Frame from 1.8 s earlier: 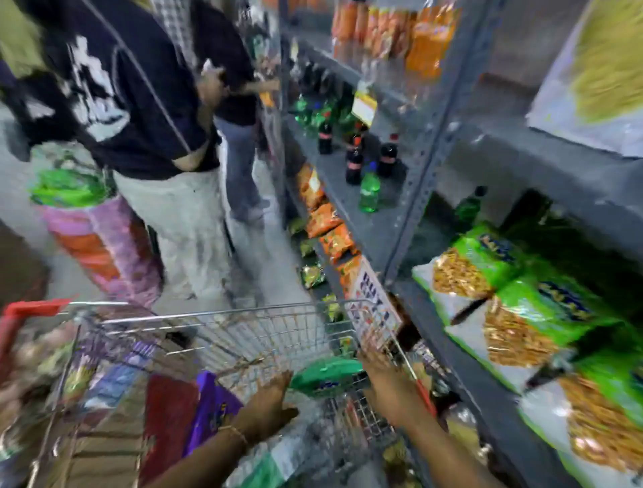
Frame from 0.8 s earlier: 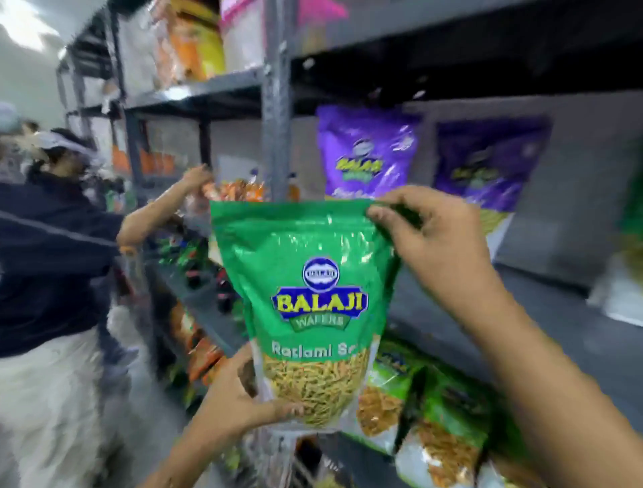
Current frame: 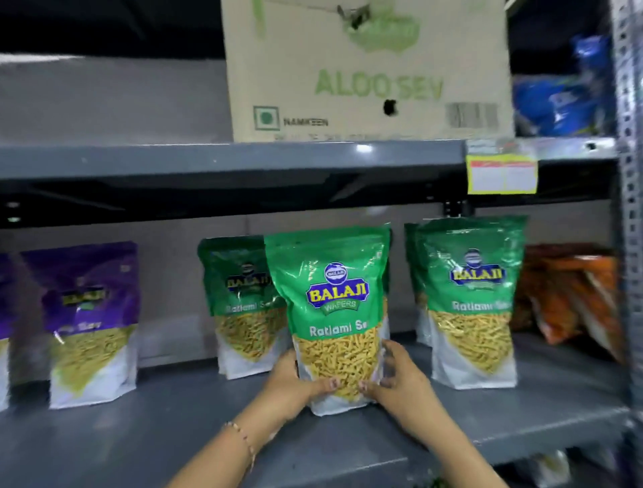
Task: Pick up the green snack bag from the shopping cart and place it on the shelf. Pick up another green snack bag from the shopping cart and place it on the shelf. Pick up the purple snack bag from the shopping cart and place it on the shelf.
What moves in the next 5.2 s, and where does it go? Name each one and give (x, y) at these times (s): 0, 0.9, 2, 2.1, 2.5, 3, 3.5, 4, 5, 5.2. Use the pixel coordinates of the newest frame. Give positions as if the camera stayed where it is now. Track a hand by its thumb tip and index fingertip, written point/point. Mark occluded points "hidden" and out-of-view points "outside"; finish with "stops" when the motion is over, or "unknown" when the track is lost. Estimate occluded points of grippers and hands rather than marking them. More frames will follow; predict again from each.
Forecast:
green Balaji Ratlami Sev bag: (335, 319) hidden hidden hidden hidden (347, 309) stops
green Balaji Ratlami Sev bag: hidden hidden hidden hidden hidden (62, 403) (215, 330) (218, 326) hidden hidden
left hand: (337, 389)/(327, 356) outside unknown
right hand: (359, 392)/(371, 347) outside unknown

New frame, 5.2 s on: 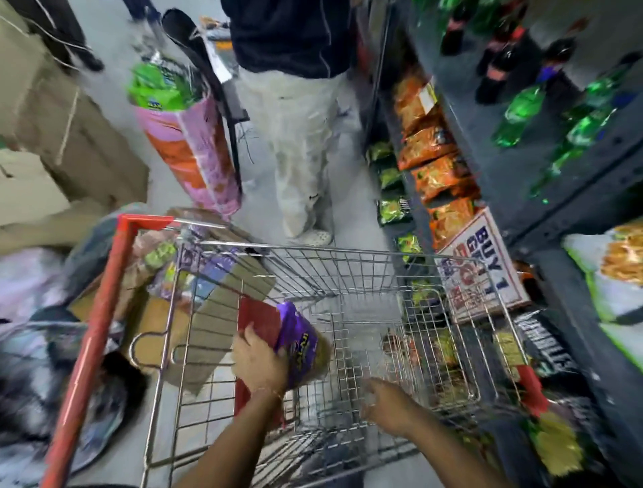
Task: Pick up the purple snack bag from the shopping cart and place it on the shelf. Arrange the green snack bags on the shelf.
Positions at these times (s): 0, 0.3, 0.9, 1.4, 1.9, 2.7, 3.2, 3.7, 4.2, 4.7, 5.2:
purple Balaji Aloo Sev bag: (300, 347) (320, 350) hidden hidden hidden hidden hidden hidden hidden hidden hidden
left hand: (287, 358)/(261, 338) (309, 349)/(309, 346) unknown
right hand: (361, 412)/(359, 395) (388, 412)/(374, 386) outside unknown

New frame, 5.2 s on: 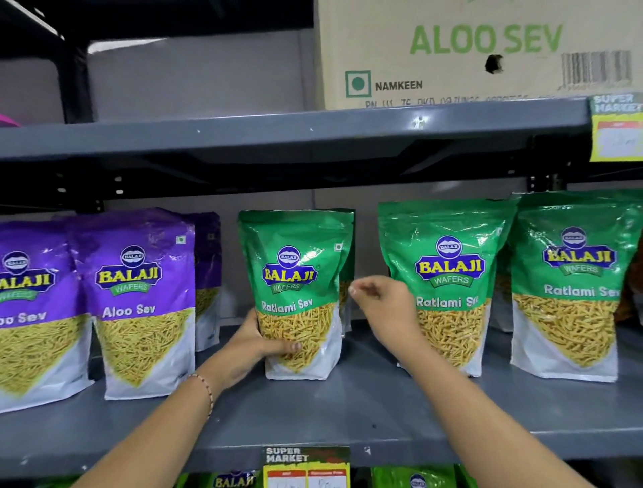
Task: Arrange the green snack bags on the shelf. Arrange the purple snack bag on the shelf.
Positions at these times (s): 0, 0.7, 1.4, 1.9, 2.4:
green Balaji Ratlami Sev bag: (296, 294) (304, 295) (305, 294) (315, 293) (313, 293)
left hand: (302, 355)/(286, 312) (275, 312)/(278, 309) (260, 311)/(267, 317) (270, 313)/(276, 314) (110, 347)/(103, 336)
right hand: (352, 289)/(350, 286) (341, 313)/(342, 316) (359, 326)/(357, 331) (363, 324)/(363, 329) (188, 372)/(211, 334)

